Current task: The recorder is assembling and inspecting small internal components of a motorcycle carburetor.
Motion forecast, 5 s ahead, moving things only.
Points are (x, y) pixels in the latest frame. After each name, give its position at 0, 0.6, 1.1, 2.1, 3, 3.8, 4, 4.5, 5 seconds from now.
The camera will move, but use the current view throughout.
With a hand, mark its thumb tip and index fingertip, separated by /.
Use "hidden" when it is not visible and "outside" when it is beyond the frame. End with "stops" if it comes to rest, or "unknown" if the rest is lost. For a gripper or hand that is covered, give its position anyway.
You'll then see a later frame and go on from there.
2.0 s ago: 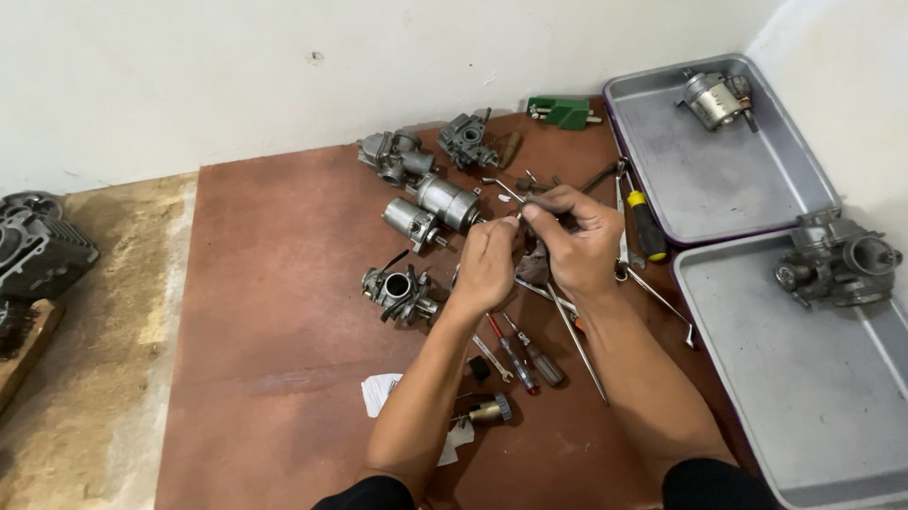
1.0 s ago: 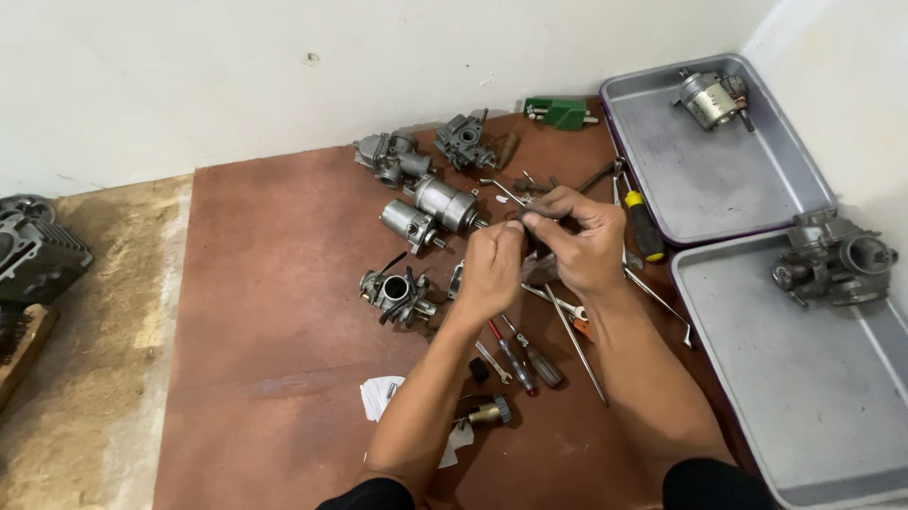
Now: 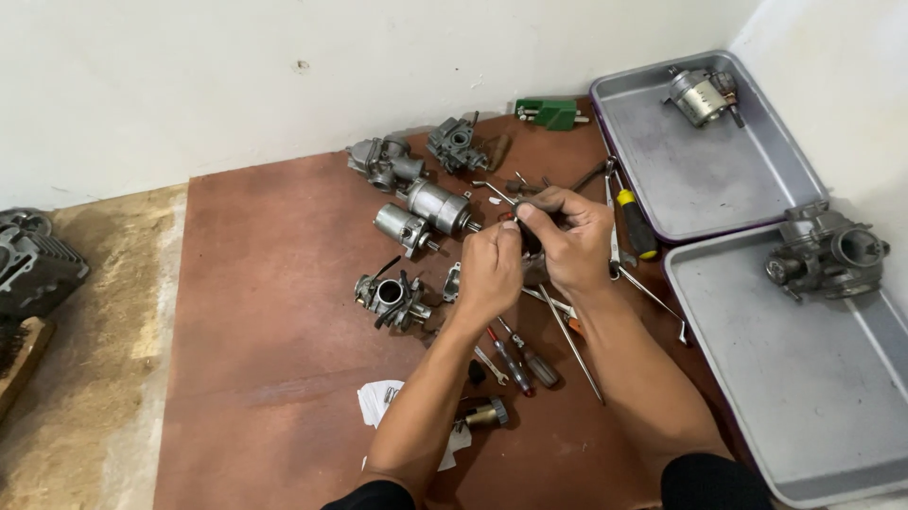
left hand: (511, 227)/(516, 263) (517, 226)/(522, 265) (515, 226)/(520, 264) (507, 216)/(490, 248) (523, 228)/(518, 269) (521, 232)/(516, 267) (527, 238)/(518, 272) (522, 235)/(517, 266) (522, 232)/(519, 267)
right hand: (517, 207)/(525, 217) (526, 205)/(532, 217) (517, 211)/(529, 220) (532, 209)/(537, 209) (521, 211)/(524, 218) (526, 212)/(525, 226) (528, 214)/(532, 232) (523, 214)/(520, 230) (516, 217)/(518, 196)

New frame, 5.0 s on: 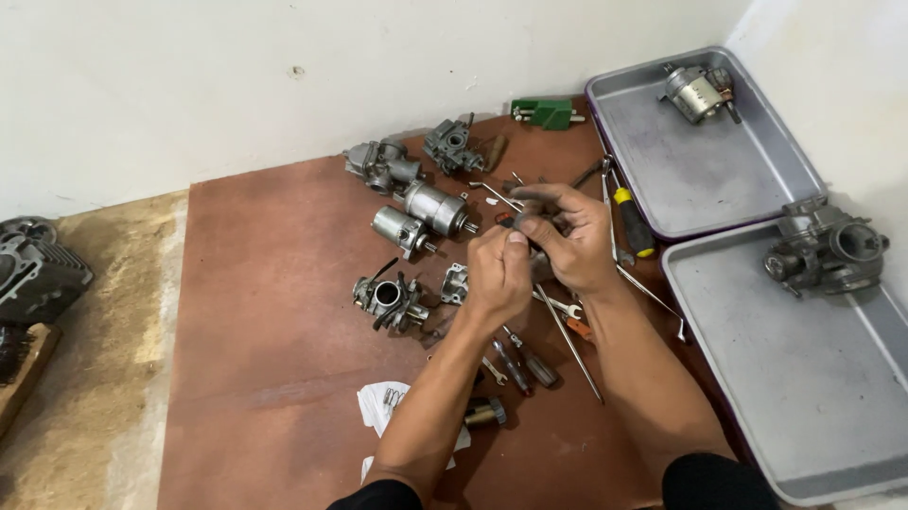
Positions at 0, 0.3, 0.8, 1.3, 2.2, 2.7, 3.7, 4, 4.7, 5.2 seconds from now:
small grey piece of sandpaper: (522, 222) (521, 222) (526, 219) (531, 216) (523, 216) (522, 222) (557, 218) hidden hidden hidden
small brass carburetor jet tube: hidden hidden hidden (524, 226) (502, 227) (508, 233) (522, 233) (537, 237) (541, 241) (542, 244)
left hand: (520, 234)/(518, 269) (514, 233)/(516, 268) (529, 238)/(527, 273) (522, 233)/(523, 271) (494, 216)/(482, 248) (500, 226)/(485, 254) (511, 227)/(495, 253) (533, 234)/(519, 274) (531, 243)/(514, 279) (530, 244)/(515, 282)
right hand: (514, 219)/(515, 197) (518, 215)/(514, 186) (520, 210)/(523, 170) (540, 193)/(531, 187) (533, 226)/(535, 215) (520, 221)/(526, 216) (541, 231)/(540, 215) (546, 243)/(540, 232) (549, 253)/(545, 238) (553, 251)/(549, 237)

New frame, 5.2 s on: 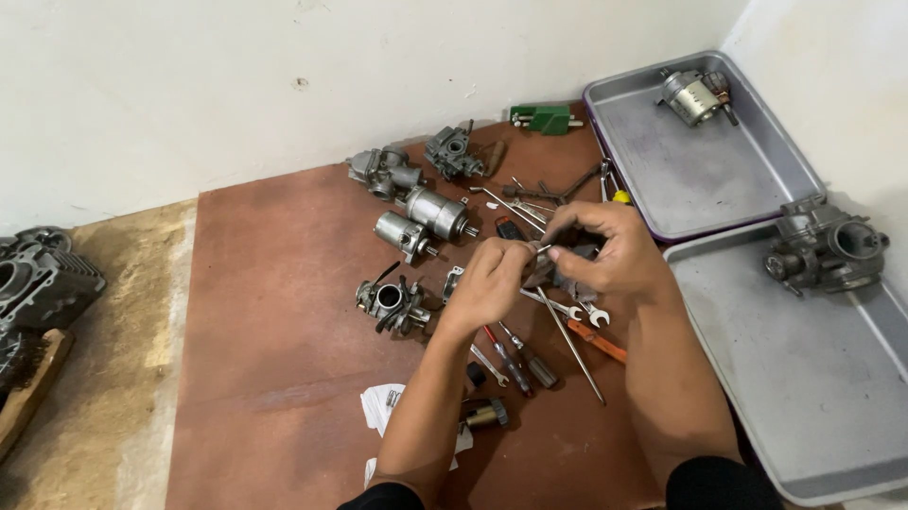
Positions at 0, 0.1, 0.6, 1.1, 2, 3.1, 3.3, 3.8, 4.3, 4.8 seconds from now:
small grey piece of sandpaper: hidden hidden (567, 237) (557, 235) (541, 235) (537, 244) (538, 246) (538, 249) (531, 258) (524, 267)
small brass carburetor jet tube: (542, 249) (541, 249) (536, 243) (534, 241) (527, 237) hidden hidden hidden (496, 235) (472, 235)
left hand: (530, 250)/(516, 287) (530, 251)/(514, 287) (519, 247)/(508, 282) (515, 243)/(506, 279) (510, 237)/(506, 274) (512, 238)/(500, 279) (511, 237)/(501, 276) (515, 243)/(504, 282) (481, 238)/(487, 274) (435, 217)/(478, 264)
right hand: (553, 256)/(549, 243) (551, 260)/(547, 247) (584, 231)/(590, 208) (566, 229)/(568, 224) (552, 217)/(541, 220) (538, 244)/(531, 241) (541, 248)/(538, 242) (542, 253)/(541, 249) (554, 275)/(559, 268) (486, 271)/(490, 238)

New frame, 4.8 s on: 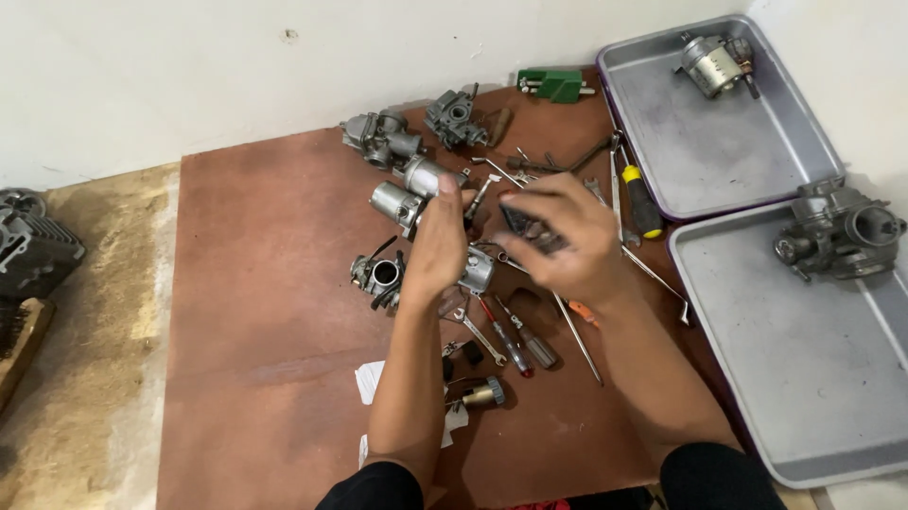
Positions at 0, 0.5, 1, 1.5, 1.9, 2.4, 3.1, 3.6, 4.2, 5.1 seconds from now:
small brass carburetor jet tube: (481, 195) (484, 199) hidden hidden hidden hidden hidden hidden (421, 279) (420, 280)
open grey carburetor body with round bore: (380, 280) (380, 280) (380, 280) (367, 286) (370, 291) (383, 300) (401, 290) stops
left hand: (441, 175)/(486, 228) (451, 189)/(503, 227) (363, 184)/(444, 188) (187, 227)/(308, 191) (198, 221)/(300, 191) (368, 222)/(375, 222) (413, 235)/(409, 248) (421, 239)/(415, 251) (424, 242)/(417, 256) (424, 241)/(418, 257)
right hand: (496, 235)/(502, 200) (490, 215)/(487, 208) (498, 220)/(480, 221) (377, 291)/(382, 259) (388, 281)/(399, 264) (403, 279)/(404, 277) (421, 260)/(435, 262) (444, 252)/(429, 243) (440, 283)/(430, 276) (432, 287)/(423, 274)

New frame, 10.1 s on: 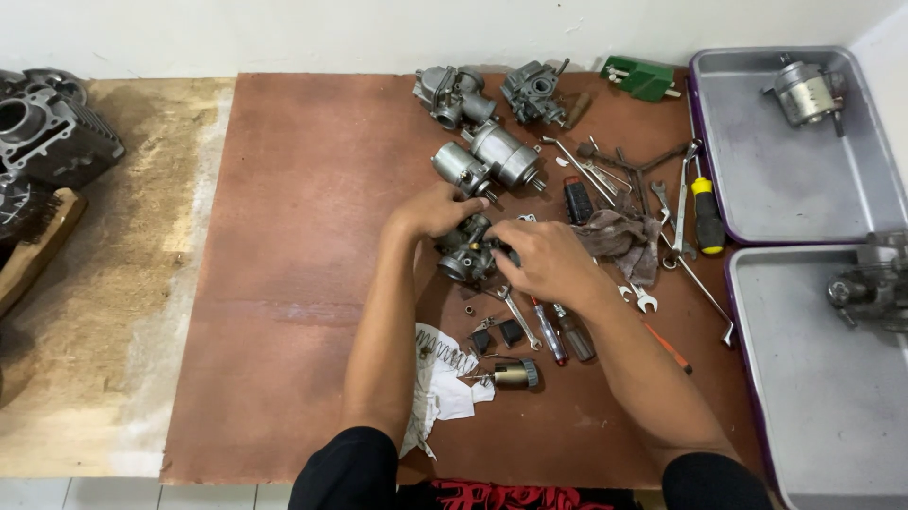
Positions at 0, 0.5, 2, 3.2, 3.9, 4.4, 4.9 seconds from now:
small grey piece of sandpaper: hidden hidden hidden hidden (583, 192) (613, 183) (600, 181)
small brass carburetor jet tube: hidden hidden (537, 223) hidden (570, 182) (571, 177) (580, 172)
open grey carburetor body with round bore: (467, 252) (473, 245) (467, 274) stops
left hand: (486, 207)/(469, 222) (488, 170)/(473, 201) (504, 155)/(504, 140) (537, 179)/(525, 225) (572, 194)/(553, 227) (571, 193)/(553, 216) (573, 190)/(561, 193)
right hand: (493, 254)/(495, 238) (507, 235)/(512, 225) (563, 221)/(555, 203) (554, 260)/(557, 252) (579, 214)/(606, 199) (604, 198)/(624, 173) (595, 193)/(608, 179)

